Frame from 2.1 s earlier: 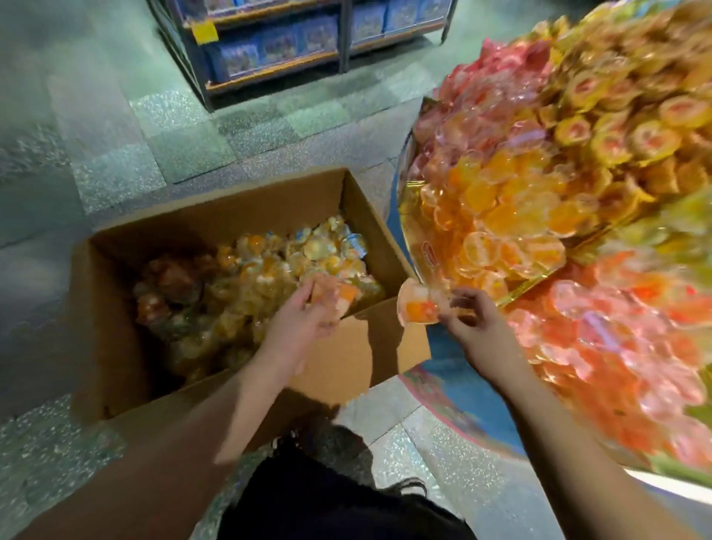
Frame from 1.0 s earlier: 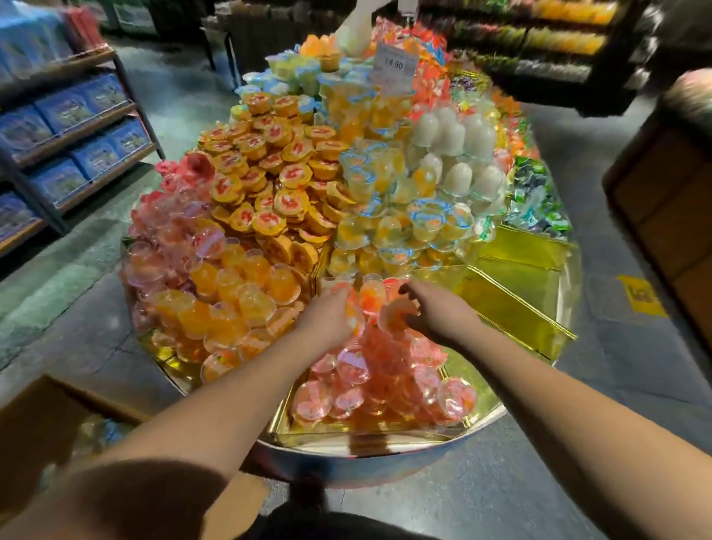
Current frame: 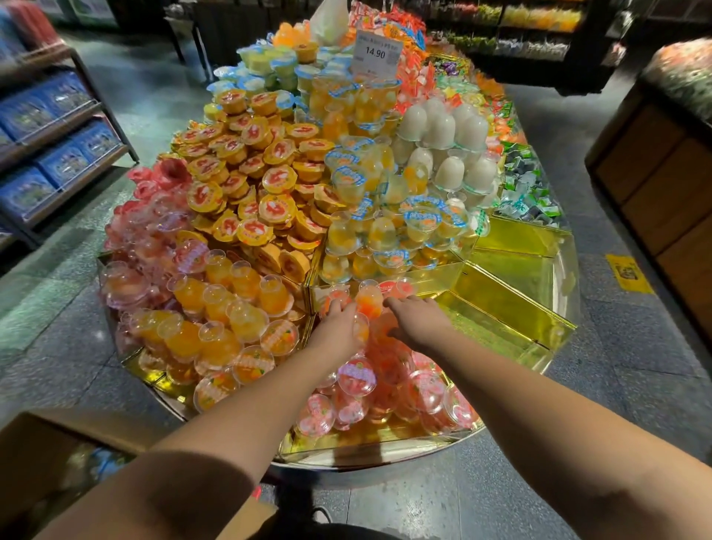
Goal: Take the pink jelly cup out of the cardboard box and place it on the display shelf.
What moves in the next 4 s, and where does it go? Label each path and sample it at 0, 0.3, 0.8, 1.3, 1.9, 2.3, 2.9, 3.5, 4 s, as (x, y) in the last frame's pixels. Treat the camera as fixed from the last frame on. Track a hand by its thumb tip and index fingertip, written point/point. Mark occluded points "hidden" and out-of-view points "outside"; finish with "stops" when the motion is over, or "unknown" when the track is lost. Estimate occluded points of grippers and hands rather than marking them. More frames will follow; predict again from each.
pink jelly cup: hidden hidden hidden hidden outside outside outside outside (359, 391)
pink jelly cup: hidden hidden hidden hidden outside outside outside (202, 492) (435, 390)
left hand: (357, 340)/(354, 302) (340, 336)/(321, 301) outside outside outside outside outside (146, 525)/(106, 509) (371, 391)/(347, 359)
right hand: (386, 331)/(385, 300) (394, 309)/(393, 281) (142, 487)/(145, 463) outside outside outside outside (212, 512)/(216, 476) (431, 411)/(434, 373)

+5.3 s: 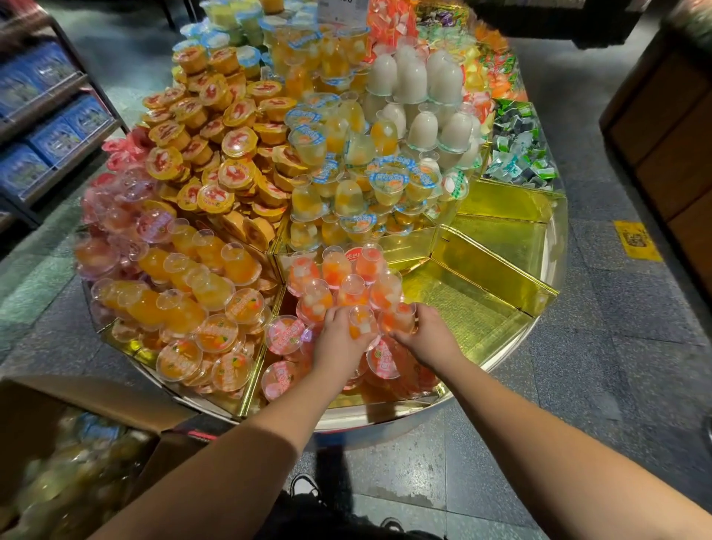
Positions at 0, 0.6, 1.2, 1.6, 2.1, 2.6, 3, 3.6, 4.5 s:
pink jelly cup: outside outside outside outside outside outside outside outside (200, 486)
pink jelly cup: outside outside outside outside outside outside outside outside (295, 444)
left hand: (374, 329)/(350, 305) (328, 347)/(321, 327) outside outside outside outside outside outside outside/(201, 502)
right hand: (389, 333)/(410, 309) (417, 321)/(431, 304) (57, 539)/(61, 517) outside outside outside outside outside (296, 525)/(292, 434)

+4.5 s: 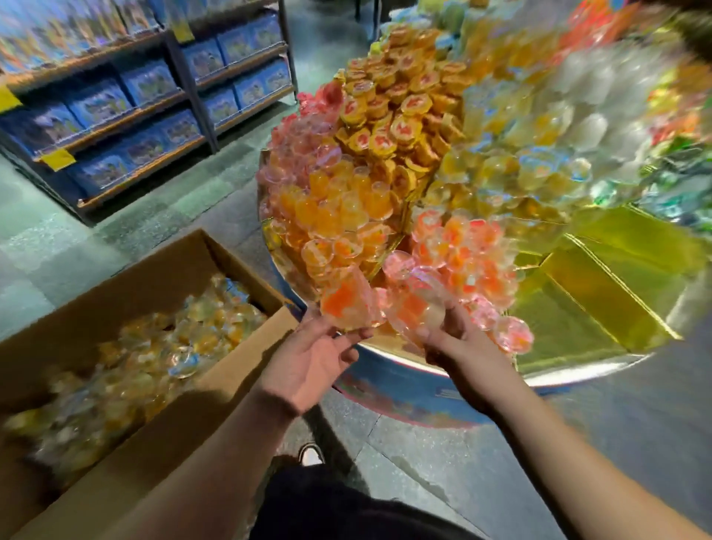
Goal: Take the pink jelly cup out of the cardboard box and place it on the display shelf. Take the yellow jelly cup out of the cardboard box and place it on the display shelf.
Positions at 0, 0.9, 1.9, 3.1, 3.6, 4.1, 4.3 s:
pink jelly cup: (349, 299) (397, 245) (400, 257) stops
pink jelly cup: (415, 305) (431, 278) stops
left hand: (341, 318)/(350, 306) (402, 251)/(402, 232) (393, 261)/(390, 244) (229, 346)/(229, 334) (85, 436)/(88, 429) (125, 377)/(111, 387) (135, 376)/(112, 387)
right hand: (415, 335)/(415, 298) (414, 279)/(446, 268) (418, 292)/(425, 283) (285, 340)/(290, 331) (184, 377)/(192, 364) (202, 390)/(207, 356) (200, 383)/(206, 366)

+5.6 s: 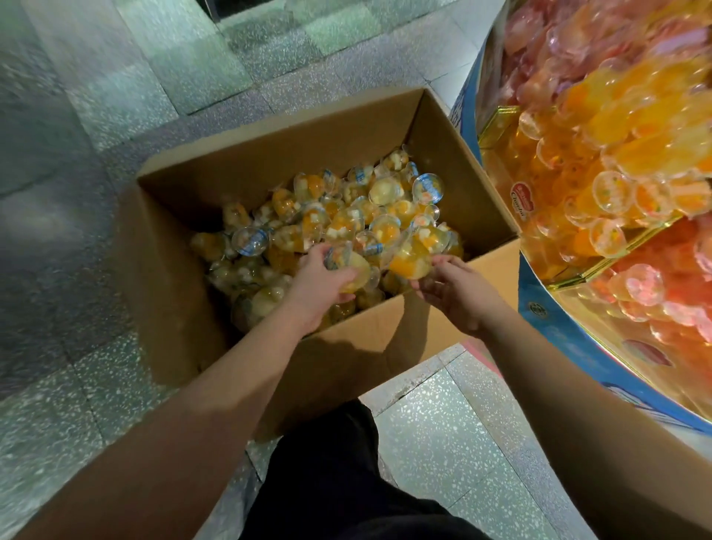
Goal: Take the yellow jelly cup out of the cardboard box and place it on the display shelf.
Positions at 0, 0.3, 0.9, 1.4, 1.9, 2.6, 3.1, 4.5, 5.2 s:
yellow jelly cup: (348, 267) (493, 378) outside outside outside outside outside hidden hidden
yellow jelly cup: (412, 256) (564, 388) outside outside outside outside outside hidden hidden
left hand: (359, 270)/(337, 240) (521, 395)/(484, 338) outside outside outside outside outside (592, 526)/(595, 528) (353, 249)/(338, 245)
right hand: (429, 271)/(426, 261) (533, 430)/(529, 374) outside outside outside outside outside outside/(685, 444) (412, 232)/(411, 231)

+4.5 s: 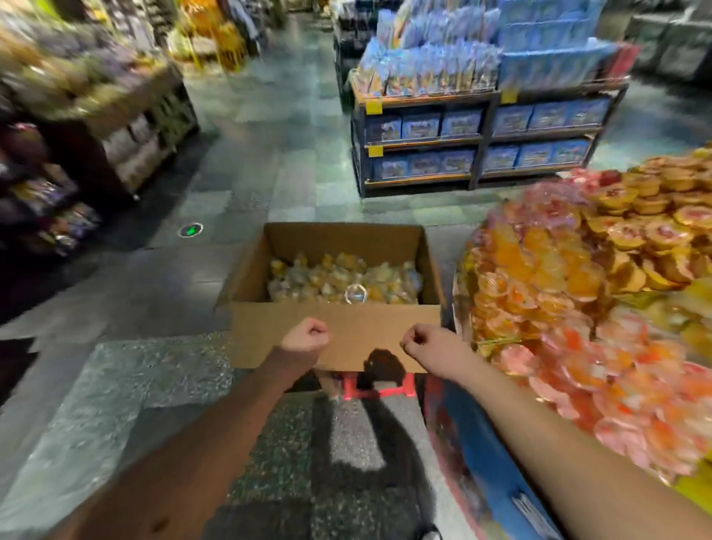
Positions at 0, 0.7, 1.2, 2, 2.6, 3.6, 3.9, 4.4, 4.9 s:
yellow jelly cup: hidden hidden (352, 272) (326, 261) (330, 300) outside outside outside (693, 462)
yellow jelly cup: hidden (386, 270) (386, 270) (376, 257) (374, 314) outside outside outside outside
left hand: (328, 335)/(330, 338) (333, 267)/(329, 268) (353, 280)/(345, 270) (321, 256)/(327, 263) (323, 295)/(329, 295) outside outside outside (699, 464)/(685, 468)
right hand: (405, 339)/(408, 350) (374, 279)/(378, 283) (390, 273)/(395, 261) (374, 259)/(381, 255) (384, 295)/(364, 300) outside outside outside outside

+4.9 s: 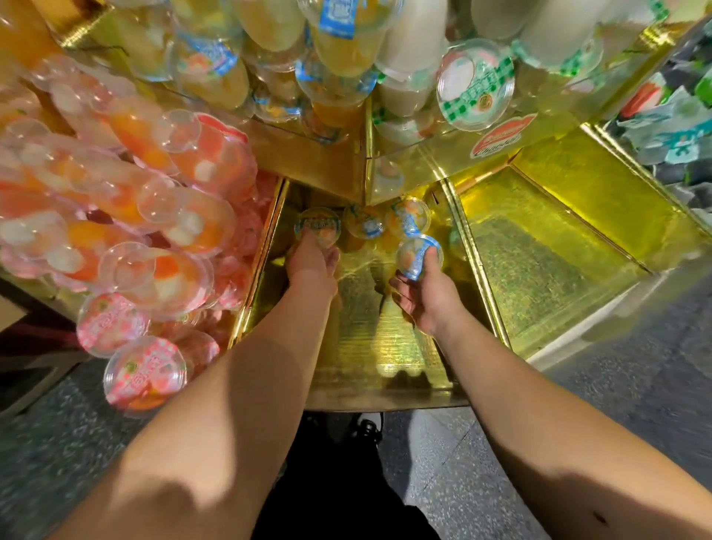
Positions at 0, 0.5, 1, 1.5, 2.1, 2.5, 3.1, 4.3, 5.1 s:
left hand: (313, 231)/(318, 237) (327, 234)/(322, 232) (343, 263)/(346, 270) outside outside outside outside outside outside
right hand: (429, 249)/(402, 262) (433, 243)/(409, 268) (424, 269)/(410, 295) outside outside outside outside outside unknown

